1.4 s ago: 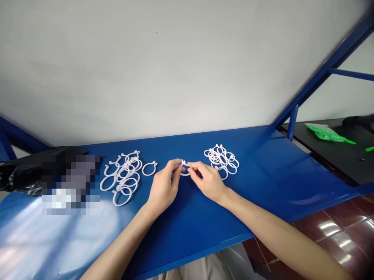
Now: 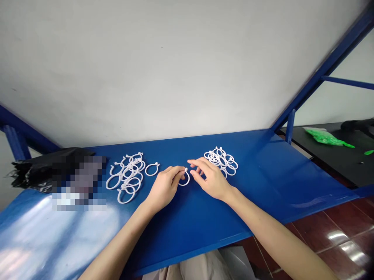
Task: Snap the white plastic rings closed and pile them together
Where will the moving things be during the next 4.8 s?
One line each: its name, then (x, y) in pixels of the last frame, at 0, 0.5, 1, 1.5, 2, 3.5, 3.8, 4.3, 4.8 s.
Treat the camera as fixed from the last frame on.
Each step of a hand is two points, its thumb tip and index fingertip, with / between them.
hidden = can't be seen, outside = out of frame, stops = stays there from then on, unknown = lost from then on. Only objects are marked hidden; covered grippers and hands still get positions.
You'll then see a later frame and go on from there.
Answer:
white plastic ring: (183, 177) (194, 180) (214, 170) hidden hidden hidden hidden hidden hidden
white plastic ring: (152, 170) (152, 170) (165, 169) (179, 168) (186, 177) (213, 168) hidden hidden hidden
white plastic ring: hidden hidden hidden hidden hidden hidden hidden (161, 166) (164, 176)
left hand: (182, 171)/(186, 172) (188, 174)/(190, 169) (159, 169)/(159, 166) (176, 167)/(177, 164) (185, 172)/(184, 175) (139, 165)/(140, 164) (136, 160)/(134, 157) (159, 163)/(163, 161) (161, 168)/(167, 168)
right hand: (191, 172)/(186, 164) (200, 173)/(196, 175) (216, 163)/(213, 167) (197, 171)/(194, 165) (191, 175)/(189, 179) (213, 162)/(210, 162) (215, 157)/(210, 155) (187, 181)/(180, 177) (183, 183)/(181, 181)

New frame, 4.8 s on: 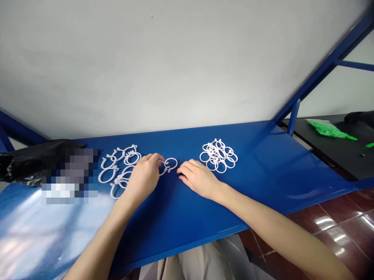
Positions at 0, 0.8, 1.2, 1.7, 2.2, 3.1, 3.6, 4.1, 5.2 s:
white plastic ring: (171, 163) (177, 169) (179, 163) (182, 172) (183, 174) (214, 152) hidden hidden hidden
white plastic ring: (161, 169) (161, 168) (145, 166) (145, 166) (145, 166) (153, 167) (181, 168) (184, 172) (214, 149)
left hand: (157, 161)/(164, 161) (158, 159)/(165, 161) (172, 156)/(174, 157) (181, 165)/(181, 171) (182, 164)/(180, 160) (151, 162)/(155, 159) (179, 163)/(179, 155) (183, 169)/(180, 172) (142, 159)/(141, 154)
right hand: (181, 176)/(178, 174) (179, 173)/(175, 170) (184, 164)/(181, 161) (186, 171)/(182, 175) (185, 170)/(185, 170) (208, 145)/(210, 146) (185, 169)/(184, 164) (188, 171)/(183, 173) (215, 139)/(214, 142)

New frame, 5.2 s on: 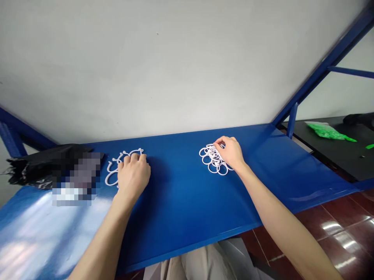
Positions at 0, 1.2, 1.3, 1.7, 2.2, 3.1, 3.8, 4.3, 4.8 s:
white plastic ring: hidden (184, 170) (185, 173) (180, 169) (184, 165) (208, 154) hidden hidden hidden
white plastic ring: hidden (147, 161) (147, 161) (147, 161) (147, 161) (147, 161) (150, 159) (152, 158) (187, 167)
left hand: (146, 162)/(145, 157) (181, 166)/(181, 168) (182, 170)/(182, 168) (178, 163)/(181, 162) (182, 168)/(182, 160) (174, 163)/(172, 156) (150, 162)/(145, 159) (152, 159)/(153, 152) (183, 166)/(182, 165)
right hand: (216, 143)/(216, 145) (185, 170)/(186, 169) (185, 168)/(187, 166) (183, 175)/(186, 175) (188, 168)/(189, 168) (208, 150)/(203, 149) (226, 149)/(224, 153) (223, 157)/(222, 161) (195, 167)/(193, 162)

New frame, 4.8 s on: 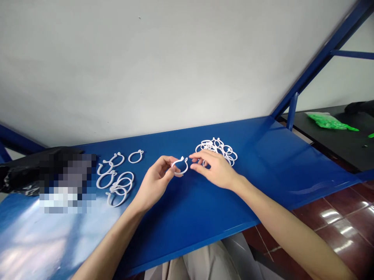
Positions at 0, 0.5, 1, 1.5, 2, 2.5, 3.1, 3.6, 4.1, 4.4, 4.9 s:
white plastic ring: (180, 166) (179, 170) (190, 168) (220, 156) hidden hidden hidden hidden hidden hidden hidden
white plastic ring: (136, 157) (136, 157) (136, 157) (140, 157) (167, 163) (181, 170) (209, 148) hidden hidden hidden hidden
white plastic ring: (117, 160) (117, 160) (117, 160) (117, 160) (117, 160) (117, 160) (117, 160) (123, 158) (128, 155) (168, 159) (181, 169)
left hand: (177, 165)/(177, 164) (177, 163)/(178, 166) (180, 166)/(181, 167) (144, 161)/(144, 155) (164, 161)/(168, 156) (182, 165)/(183, 165) (168, 159)/(170, 150) (130, 162)/(134, 155) (132, 155)/(133, 150) (165, 159)/(165, 152) (178, 164)/(181, 163)
right hand: (191, 165)/(189, 160) (185, 170)/(183, 168) (192, 163)/(185, 163) (216, 153)/(215, 155) (202, 156)/(200, 155) (188, 168)/(186, 171) (211, 142)/(205, 142) (228, 149)/(225, 151) (224, 142)/(223, 141) (198, 157)/(196, 151) (187, 168)/(184, 169)

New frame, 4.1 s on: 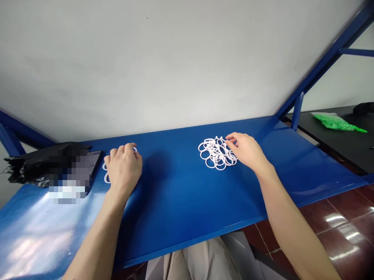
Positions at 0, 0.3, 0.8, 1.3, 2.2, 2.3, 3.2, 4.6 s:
white plastic ring: (133, 152) (172, 156) (184, 165) (189, 164) hidden hidden hidden hidden
white plastic ring: (130, 174) (130, 174) (130, 174) (130, 174) (135, 172) (135, 173) (181, 177) (186, 178)
left hand: (137, 151)/(138, 147) (169, 156)/(169, 149) (181, 161)/(184, 161) (183, 165)/(186, 160) (138, 165)/(140, 167) (138, 165)/(140, 167) (182, 164)/(178, 171) (184, 170)/(195, 160)
right hand: (227, 141)/(225, 140) (200, 154)/(198, 149) (189, 166)/(187, 166) (194, 161)/(187, 160) (229, 136)/(225, 136) (227, 136)/(223, 136) (186, 176)/(179, 173) (190, 172)/(186, 178)

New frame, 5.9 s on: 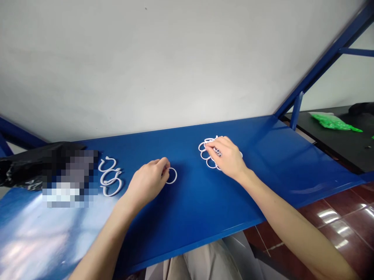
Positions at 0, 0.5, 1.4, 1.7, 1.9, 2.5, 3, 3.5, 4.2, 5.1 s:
white plastic ring: (170, 176) (182, 174) (187, 171) (187, 171) (188, 171) (223, 140) hidden hidden hidden hidden
white plastic ring: (107, 164) (107, 164) (107, 164) (107, 164) (107, 164) (107, 164) (129, 162) (147, 160) (184, 171) (186, 165)
left hand: (166, 168)/(168, 170) (187, 168)/(185, 161) (183, 167)/(187, 161) (180, 169)/(190, 162) (179, 169)/(190, 162) (152, 152)/(145, 144) (138, 160)/(143, 153) (152, 166)/(151, 165) (181, 168)/(183, 171) (186, 164)/(184, 160)
right hand: (207, 148)/(204, 149) (189, 173)/(188, 169) (192, 171)/(184, 172) (192, 173)/(184, 176) (193, 171)/(184, 175) (223, 135)/(218, 133) (227, 134)/(225, 133) (211, 142)/(207, 141) (187, 173)/(188, 174) (192, 165)/(192, 162)

